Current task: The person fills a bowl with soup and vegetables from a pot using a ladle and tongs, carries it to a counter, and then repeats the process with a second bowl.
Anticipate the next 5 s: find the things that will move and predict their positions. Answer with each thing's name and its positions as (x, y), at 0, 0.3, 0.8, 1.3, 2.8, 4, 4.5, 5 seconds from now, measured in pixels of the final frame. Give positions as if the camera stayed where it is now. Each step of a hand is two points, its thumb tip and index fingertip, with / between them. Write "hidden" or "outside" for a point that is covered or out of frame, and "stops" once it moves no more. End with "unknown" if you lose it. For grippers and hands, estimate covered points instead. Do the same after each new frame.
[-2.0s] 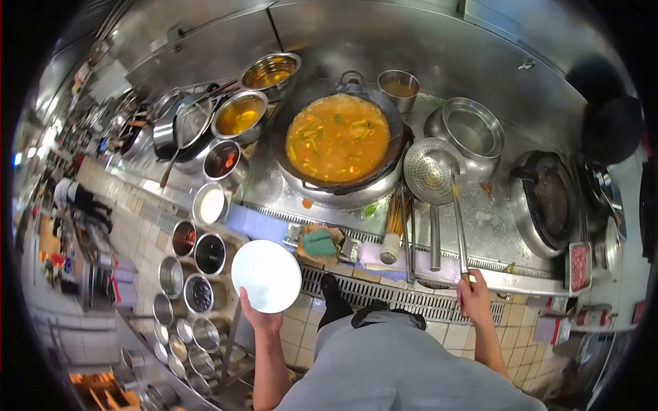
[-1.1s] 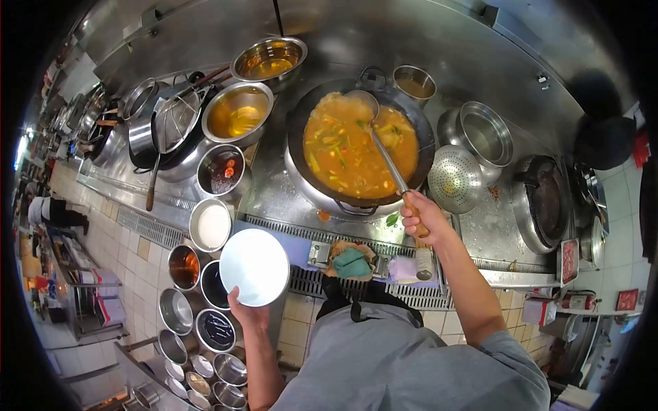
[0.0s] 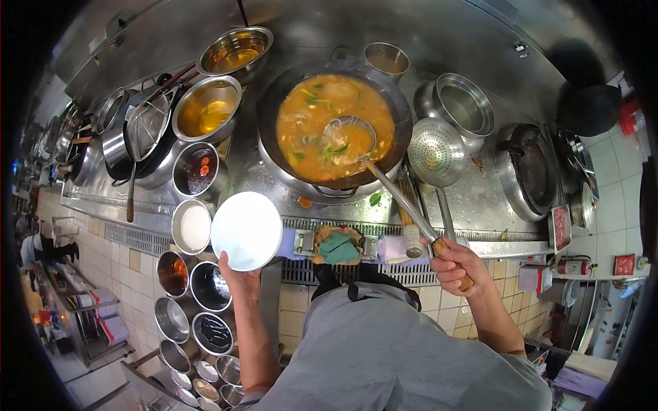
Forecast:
white bowl: (247, 230) (243, 219) (242, 181) (233, 195) (259, 130) (321, 107) (340, 95) (340, 105)
steel ladle with wooden handle: (394, 194) (393, 197) (411, 191) (464, 167) (571, 95) (572, 77) (494, 170) (491, 171)
left hand: (223, 249)/(234, 236) (214, 238)/(225, 227) (217, 197)/(219, 186) (207, 219)/(217, 206) (232, 139)/(239, 138) (303, 110)/(297, 102) (316, 87)/(318, 92) (308, 98)/(312, 104)
right hand: (446, 247)/(427, 239) (457, 246)/(432, 241) (481, 244)/(453, 237) (532, 234)/(496, 223) (624, 122)/(555, 107) unknown

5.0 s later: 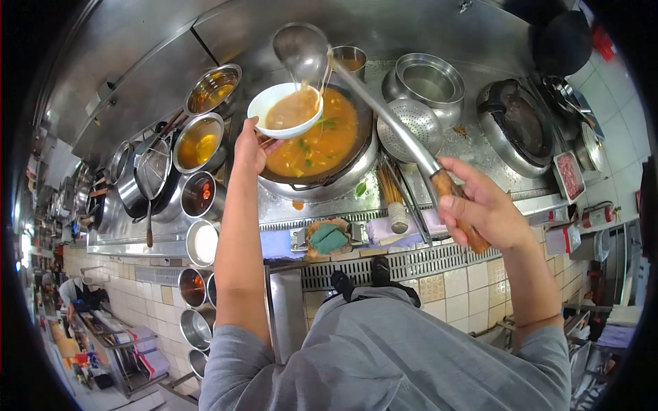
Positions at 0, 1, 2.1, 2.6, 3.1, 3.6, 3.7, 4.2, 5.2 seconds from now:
white bowl: (286, 111) (222, 21) (238, 104) (241, 101) (243, 127) (272, 130) (275, 132) (237, 154) (216, 185)
steel ladle with wooden handle: (382, 111) (358, 149) (353, 152) stops
long metal tongs: (411, 200) (411, 200) (412, 191) (355, 160) (340, 40) (227, 123) (241, 103) (296, 136) (272, 119)
left hand: (256, 114)/(265, 117) (185, 22)/(197, 31) (205, 105)/(216, 106) (207, 105)/(218, 104) (215, 134)/(225, 133) (245, 142)/(257, 140) (248, 144)/(260, 142) (212, 172)/(220, 166) (197, 204)/(206, 197)
right hand: (445, 198)/(432, 164) (384, 200)/(386, 175) (431, 214)/(438, 208) (424, 187)/(431, 154) (473, 34)/outside (316, 72)/(354, 56) (335, 54)/(378, 53) (351, 132)/(370, 119) (342, 90)/(340, 79)

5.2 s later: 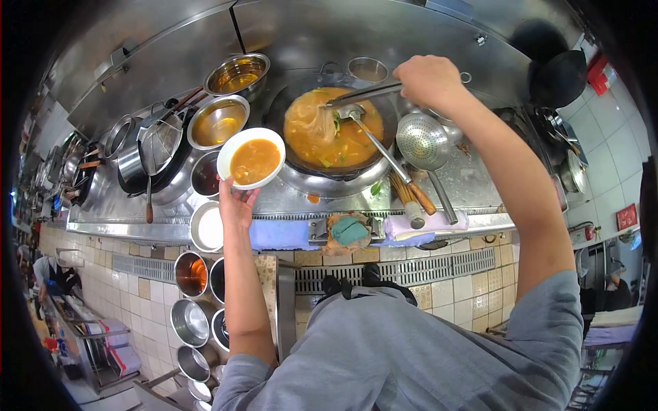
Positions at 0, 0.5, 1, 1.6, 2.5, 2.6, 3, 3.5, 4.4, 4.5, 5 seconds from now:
white bowl: (252, 158) (253, 149) (261, 134) (304, 103) (273, 144) (266, 155) (256, 183) (264, 185) (303, 120) stops
long metal tongs: (372, 92) (390, 56) hidden hidden (399, 82) (398, 101) (341, 136) (341, 141) (381, 16) (383, 10) (404, 53)
left hand: (230, 174)/(235, 171) (233, 164)/(233, 159) (241, 145)/(240, 141) (281, 112)/(280, 108) (252, 160)/(247, 150) (248, 173)/(242, 162) (238, 204)/(233, 194) (246, 204)/(242, 194) (284, 132)/(279, 123) (286, 124)/(283, 117) (281, 130)/(279, 124)
right hand: (414, 89)/(410, 80) (443, 60)/(441, 46) unknown

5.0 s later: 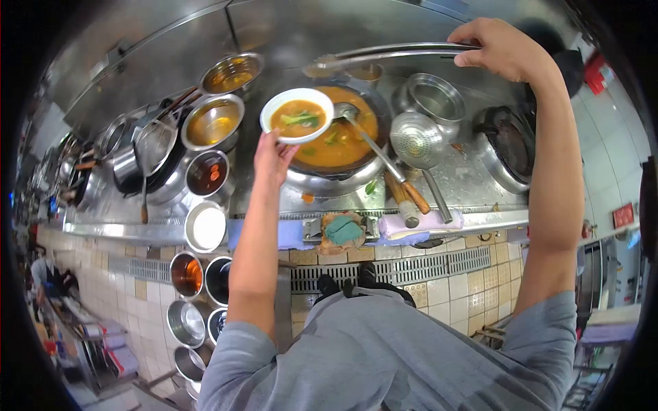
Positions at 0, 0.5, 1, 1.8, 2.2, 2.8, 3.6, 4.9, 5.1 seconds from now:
white bowl: (297, 116) (271, 157) (253, 180) (259, 197) (263, 200) (259, 201) (269, 189) (309, 120) (307, 126)
steel ladle with wooden handle: (376, 150) (376, 150) (376, 150) (390, 133) (377, 161) (405, 153) (420, 150) (391, 131) (410, 105)
long metal tongs: (396, 52) (462, 117) (428, 199) (430, 216) stops
left hand: (274, 130)/(273, 123) (249, 173)/(246, 164) (231, 202)/(231, 196) (239, 220)/(240, 211) (242, 222)/(242, 213) (239, 224)/(234, 214) (251, 209)/(254, 203) (288, 131)/(288, 127) (287, 141)/(286, 137)
right hand: (455, 61)/(452, 40) (492, 138)/(496, 130) (434, 229)/(443, 225) (414, 179)/(415, 161) (399, 185)/(393, 182) (436, 176)/(425, 174) (453, 180)/(441, 176) (440, 213)/(432, 182) (452, 194)/(441, 165)

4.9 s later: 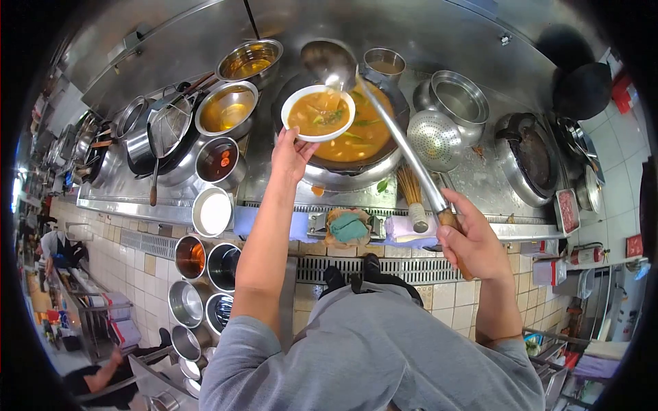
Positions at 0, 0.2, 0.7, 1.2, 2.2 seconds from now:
white bowl: (319, 113) (315, 120) (314, 223) (389, 368) (487, 377)
steel ladle with wooden handle: (396, 134) (418, 107) (398, 152) (410, 173) hidden
left hand: (295, 124)/(297, 120) (293, 135)/(294, 130) (311, 254)/(290, 243) (401, 379)/(377, 381) (494, 371)/(492, 375)
right hand: (442, 230)/(438, 193) (459, 209)/(451, 174) (437, 184)/(429, 163) (369, 162)/(350, 142) (336, 358)/(327, 353)

